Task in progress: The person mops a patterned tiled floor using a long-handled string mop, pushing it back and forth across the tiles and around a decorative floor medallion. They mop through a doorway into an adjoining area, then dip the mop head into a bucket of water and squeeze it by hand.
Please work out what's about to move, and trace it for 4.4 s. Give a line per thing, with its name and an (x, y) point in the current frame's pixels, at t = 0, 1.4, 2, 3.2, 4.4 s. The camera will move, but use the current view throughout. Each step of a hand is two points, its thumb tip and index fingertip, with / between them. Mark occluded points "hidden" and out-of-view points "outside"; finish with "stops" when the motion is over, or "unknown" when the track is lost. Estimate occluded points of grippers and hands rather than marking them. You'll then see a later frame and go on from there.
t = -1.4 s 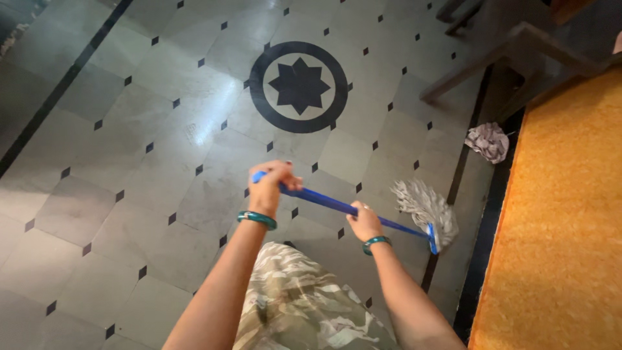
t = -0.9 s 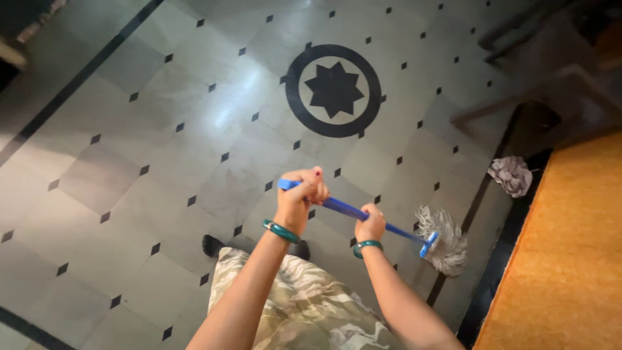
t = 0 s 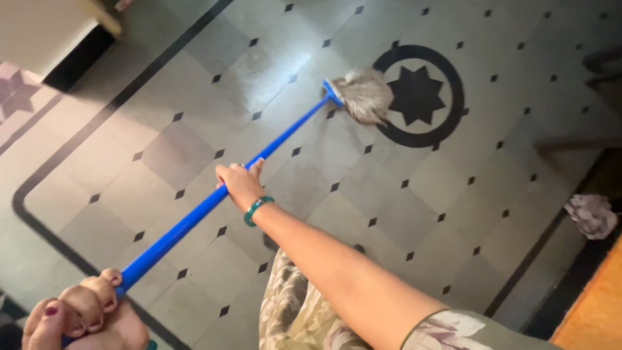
blue-handled string mop: (272, 147) (471, 259) (485, 284) (397, 178) (532, 286)
left hand: (49, 307)/(73, 336) (285, 186)/(285, 196) (389, 184)/(385, 209) (151, 132)/(170, 136) (490, 198)/(475, 213)
right hand: (226, 182)/(223, 182) (407, 253)/(407, 247) (409, 251)/(424, 247) (341, 179)/(347, 175) (457, 249)/(466, 249)

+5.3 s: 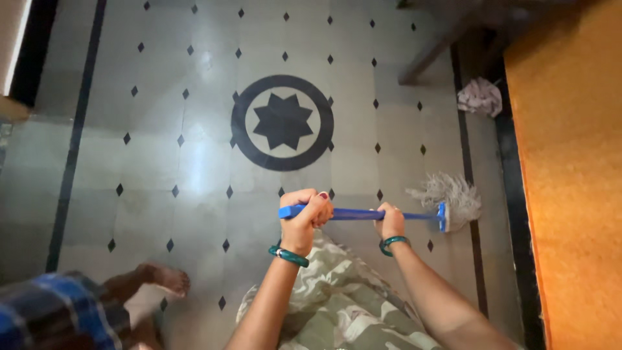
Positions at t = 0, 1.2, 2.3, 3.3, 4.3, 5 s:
blue-handled string mop: (404, 216) (350, 141) outside outside outside outside
left hand: (321, 192)/(312, 217) (280, 87)/(276, 110) outside outside outside outside
right hand: (367, 203)/(376, 203) (343, 140)/(339, 138) (85, 318)/(71, 320) outside outside outside

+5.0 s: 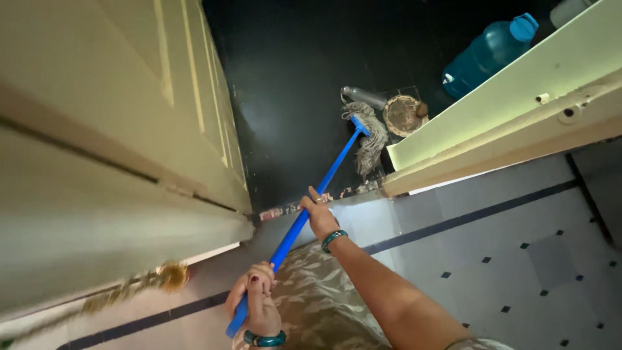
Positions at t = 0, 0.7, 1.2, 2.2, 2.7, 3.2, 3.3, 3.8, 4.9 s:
blue-handled string mop: (323, 187) (368, 99) (407, 83) (323, 129) (353, 120) (348, 119) (333, 113) (340, 119) (349, 124)
left hand: (255, 278)/(265, 290) (311, 150)/(318, 162) (346, 108)/(353, 122) (160, 151)/(168, 179) (239, 165)/(246, 173) (247, 139)/(246, 153) (216, 123)/(216, 139) (224, 151)/(231, 161) (235, 163)/(241, 171)
right hand: (311, 211)/(303, 206) (344, 138)/(344, 133) (368, 123)/(382, 122) (281, 164)/(286, 147) (312, 141)/(326, 142) (305, 147)/(315, 147) (286, 137)/(297, 139) (305, 150)/(306, 144) (316, 158)/(310, 148)

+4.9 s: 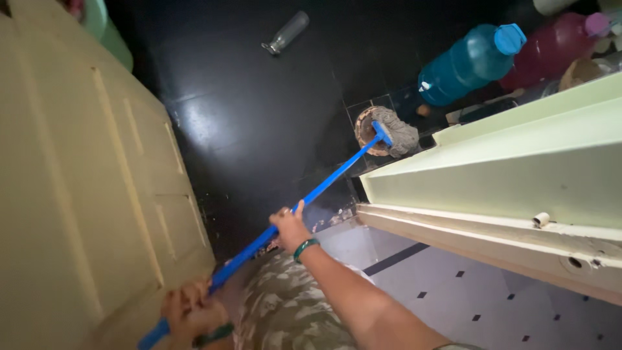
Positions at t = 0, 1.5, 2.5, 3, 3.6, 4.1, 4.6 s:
blue-handled string mop: (313, 195) (386, 149) (326, 180) (296, 225) (280, 303) outside outside
left hand: (168, 291)/(177, 299) (296, 214)/(304, 225) (72, 255)/(98, 269) outside outside outside outside
right hand: (277, 232)/(269, 221) (344, 181)/(354, 180) (266, 192)/(283, 197) (239, 246)/(255, 246) (231, 312)/(244, 308) (264, 340)/(264, 337) outside

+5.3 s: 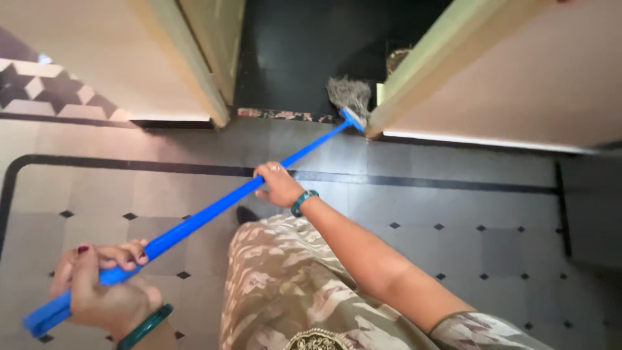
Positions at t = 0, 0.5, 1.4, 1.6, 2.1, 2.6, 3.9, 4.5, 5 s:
blue-handled string mop: (290, 160) (227, 240) outside outside (156, 300) (235, 256) outside (180, 269) (98, 341)
left hand: (87, 254)/(106, 276) outside outside outside outside (117, 317)/(121, 339) outside outside outside
right hand: (258, 194)/(257, 178) (198, 278)/(183, 259) outside outside (107, 335)/(108, 327) (218, 266)/(216, 258) outside (181, 284)/(175, 279) (99, 345)/(94, 344)

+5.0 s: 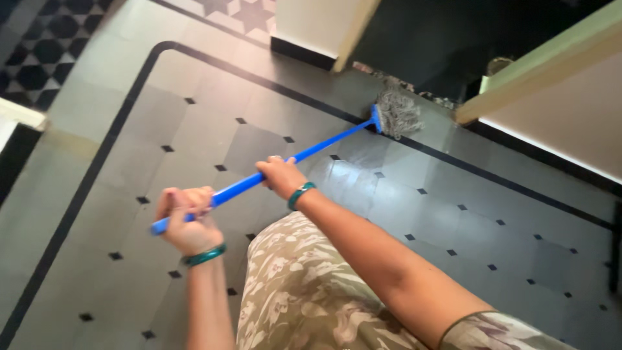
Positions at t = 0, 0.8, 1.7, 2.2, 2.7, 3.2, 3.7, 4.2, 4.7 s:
blue-handled string mop: (302, 156) (201, 238) (340, 123) (238, 237) (225, 271) (324, 214) (437, 208) (333, 230) (213, 271)
left hand: (169, 192)/(184, 206) outside (277, 166)/(281, 182) (34, 293)/(42, 302) outside (173, 205)/(177, 225) (376, 221)/(379, 229) (197, 255)/(203, 259) outside
right hand: (264, 180)/(262, 177) (150, 284)/(148, 283) (312, 160)/(310, 151) (190, 258)/(181, 250) (158, 283)/(142, 277) (281, 220)/(272, 209) (402, 218)/(401, 211) (283, 225)/(283, 218) (140, 320)/(143, 289)

